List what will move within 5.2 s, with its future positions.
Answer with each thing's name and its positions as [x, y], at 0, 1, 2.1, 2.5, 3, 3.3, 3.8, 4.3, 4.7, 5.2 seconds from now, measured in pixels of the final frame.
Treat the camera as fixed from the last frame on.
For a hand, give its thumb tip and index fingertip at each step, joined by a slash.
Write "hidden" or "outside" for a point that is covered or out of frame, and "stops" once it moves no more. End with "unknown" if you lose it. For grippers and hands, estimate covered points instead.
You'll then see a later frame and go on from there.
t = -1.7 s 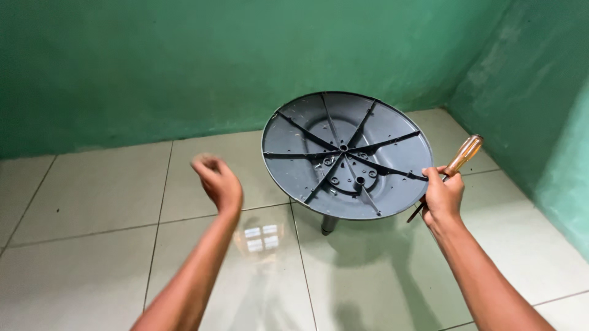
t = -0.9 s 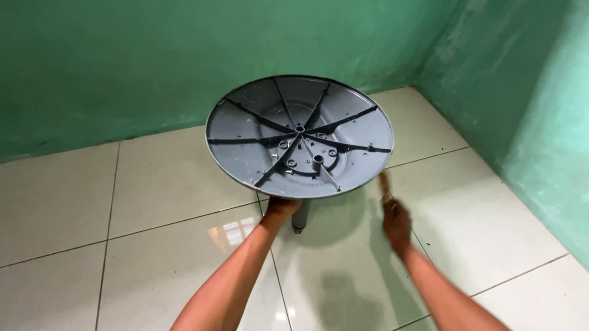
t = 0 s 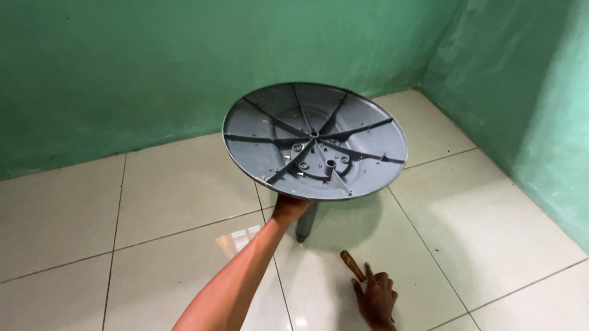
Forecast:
round gray fan base with pole: [315, 140] [341, 151] [331, 130] [329, 121] [374, 49] outside outside outside [419, 41] [398, 98]
amber-handled screwdriver: [363, 278] [362, 212] stops
left hand: [318, 192]/[313, 181] [340, 207]/[326, 179] [338, 188]/[334, 171] [339, 178]/[336, 160] [363, 126]/[359, 102] [362, 101]/[357, 73] [351, 91]/[344, 58] [358, 110]/[352, 70] [371, 112]/[379, 122] [361, 164]/[366, 165]
right hand: [356, 283]/[368, 265] [430, 177]/[421, 182] [430, 153]/[413, 152] [404, 174]/[386, 163] [488, 108]/[455, 110] [529, 59]/[487, 66] [533, 32]/[501, 26] [510, 47]/[484, 38] [469, 114]/[450, 107] [389, 260]/[384, 256]

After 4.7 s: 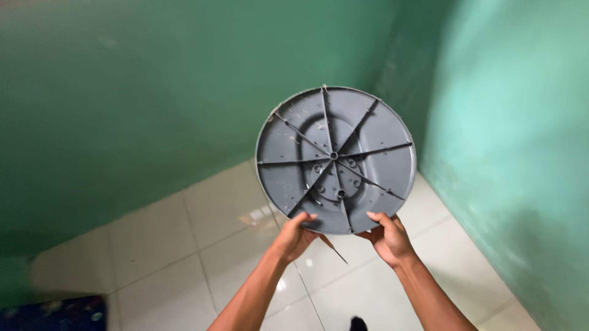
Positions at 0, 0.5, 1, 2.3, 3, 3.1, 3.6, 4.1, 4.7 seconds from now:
round gray fan base with pole: [335, 159] [342, 177] [345, 196] [343, 144] [336, 127] stops
amber-handled screwdriver: [332, 247] [332, 247] [342, 303] [404, 161] [348, 160] [344, 159] [340, 146] [336, 147] [334, 145]
left hand: [312, 212]/[321, 213] [323, 231]/[327, 232] [325, 237]/[332, 236] [310, 205]/[316, 197] [294, 193]/[301, 185] stops
right hand: [371, 210]/[363, 200] [369, 289]/[366, 286] [343, 316]/[348, 316] [386, 169]/[385, 160] [342, 168]/[343, 163] [340, 167]/[341, 161] [336, 161]/[340, 155] stops

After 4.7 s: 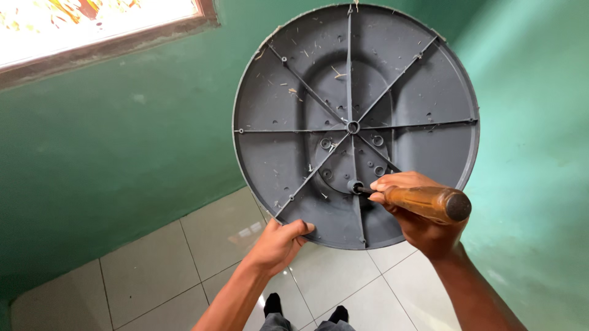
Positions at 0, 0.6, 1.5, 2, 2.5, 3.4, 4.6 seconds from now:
round gray fan base with pole: [355, 127] [334, 127] [345, 123] [347, 133] [348, 131] [343, 141] [322, 199]
amber-handled screwdriver: [405, 198] [396, 189] [396, 191] [378, 179] [395, 181] [383, 188] [350, 209]
left hand: [306, 225]/[312, 211] [310, 219]/[313, 200] [310, 220]/[313, 200] [313, 220]/[317, 203] [313, 223]/[318, 206] [312, 229]/[319, 214] [323, 263]/[325, 254]
right hand: [377, 198]/[385, 186] [372, 180]/[428, 132] [461, 162]/[429, 192] [409, 151]/[383, 158] [392, 166]/[423, 155] [399, 181]/[400, 155] [342, 213]/[339, 178]

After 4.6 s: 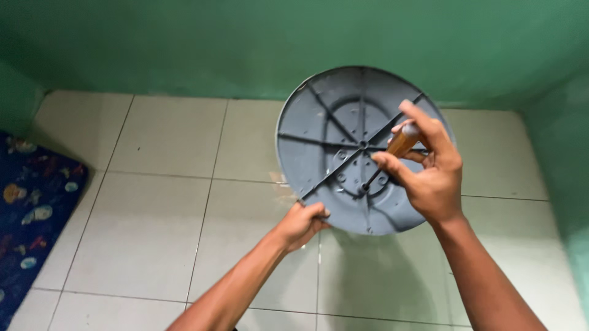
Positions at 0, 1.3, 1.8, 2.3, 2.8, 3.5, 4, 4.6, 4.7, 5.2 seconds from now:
round gray fan base with pole: [364, 150] [352, 178] [351, 181] [345, 179] [351, 177] [334, 173] [335, 173] [341, 176] [337, 174] [341, 177]
amber-handled screwdriver: [393, 154] [374, 178] [360, 178] [356, 178] [359, 182] [364, 177] [366, 179] [362, 179] [364, 182] [363, 185]
left hand: [326, 209]/[332, 203] [316, 206]/[301, 182] [343, 204]/[347, 187] [354, 194]/[357, 188] [351, 192]/[357, 185] [351, 194]/[354, 184] [349, 198]/[353, 187] [353, 195]/[354, 189] [352, 194]/[354, 188] [352, 200]/[353, 193]
right hand: [381, 154]/[405, 110] [365, 176]/[374, 156] [348, 178]/[361, 156] [353, 181]/[356, 150] [355, 185]/[353, 159] [353, 184]/[361, 151] [361, 184]/[362, 154] [359, 178]/[372, 157] stops

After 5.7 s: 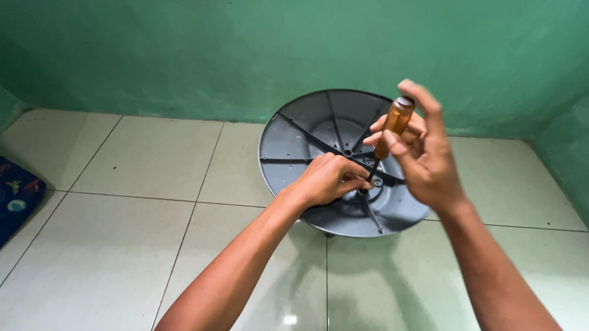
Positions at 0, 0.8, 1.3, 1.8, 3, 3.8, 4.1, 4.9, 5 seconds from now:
amber-handled screwdriver: [386, 144] [383, 150] [383, 152] [380, 151] [382, 151] [383, 148] [382, 150] [371, 146] [371, 148]
right hand: [379, 138]/[399, 87] [385, 133]/[390, 97] [378, 139]/[393, 100] [368, 136]/[388, 101] [368, 137]/[395, 91] [383, 133]/[396, 99] [379, 135]/[392, 100] [363, 166]/[371, 159] [363, 167]/[367, 159]

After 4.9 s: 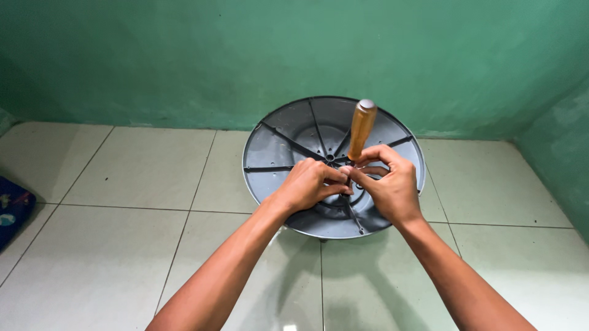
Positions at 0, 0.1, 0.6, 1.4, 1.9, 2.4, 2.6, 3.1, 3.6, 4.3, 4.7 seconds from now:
left hand: [348, 190]/[348, 184] [348, 191]/[349, 185] [351, 193]/[353, 186] [350, 192]/[349, 184] [350, 192]/[350, 182] [350, 200]/[347, 186] [349, 200]/[345, 186] [344, 200]/[347, 185] stops

